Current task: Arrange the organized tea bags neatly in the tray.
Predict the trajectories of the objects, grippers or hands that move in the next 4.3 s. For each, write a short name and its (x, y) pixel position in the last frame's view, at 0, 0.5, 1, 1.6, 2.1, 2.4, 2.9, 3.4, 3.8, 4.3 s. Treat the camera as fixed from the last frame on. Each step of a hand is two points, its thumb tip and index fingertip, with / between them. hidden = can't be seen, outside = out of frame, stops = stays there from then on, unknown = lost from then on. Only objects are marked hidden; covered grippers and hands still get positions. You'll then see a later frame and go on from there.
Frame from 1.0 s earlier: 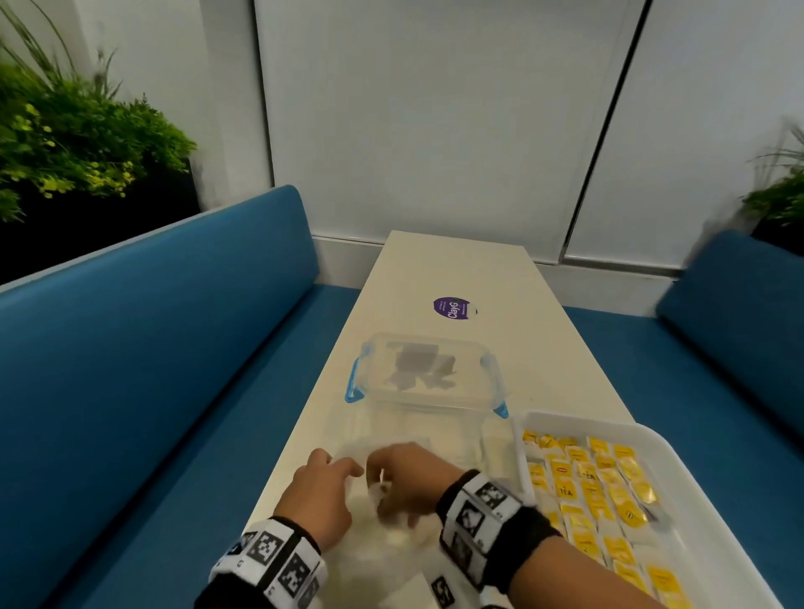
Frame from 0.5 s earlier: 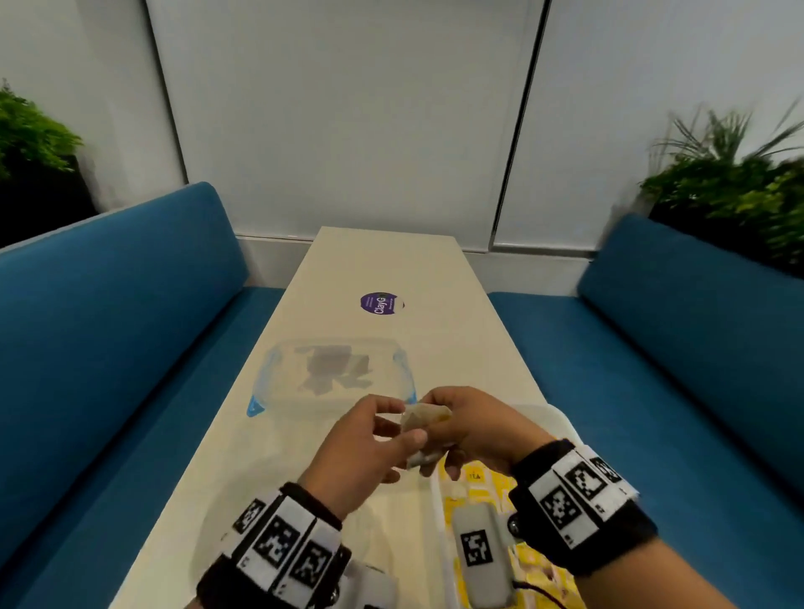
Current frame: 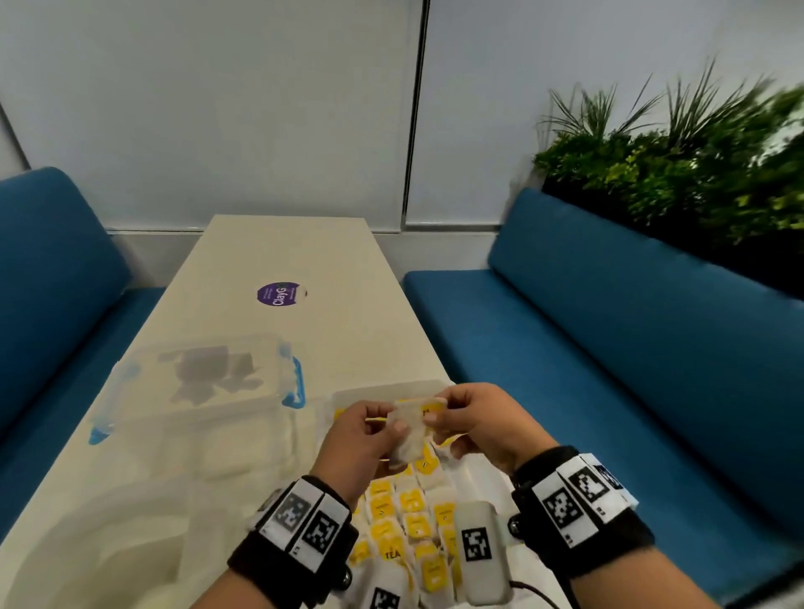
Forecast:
translucent plastic bag: (119, 552) (119, 552) (119, 552) (119, 552) (119, 552) (119, 552) (119, 552) (119, 552) (134, 536) (544, 443)
tea bag with yellow tag: (413, 423) (453, 428) (451, 444) (448, 462) (448, 462) (448, 462) (448, 462) (448, 462) (448, 462) hidden
tea bag with yellow tag: hidden (394, 445) (381, 465) (424, 466) (444, 424) (466, 470) (456, 478) (439, 498) (439, 498) hidden
left hand: (403, 421)/(398, 420) (386, 428)/(379, 436) (386, 456)/(375, 454) (419, 444)/(407, 427) (361, 463)/(376, 460) (347, 509)/(358, 496) (346, 509)/(355, 488) (95, 542)/(59, 500) (140, 498)/(85, 461) (539, 385)/(500, 353)
right hand: (424, 422)/(426, 421) (457, 410)/(448, 417) (447, 477)/(454, 439) (428, 463)/(407, 444) (451, 422)/(465, 419) (471, 473)/(478, 464) (446, 460)/(454, 444) (143, 543)/(208, 463) (196, 462)/(200, 425) (531, 421)/(526, 396)

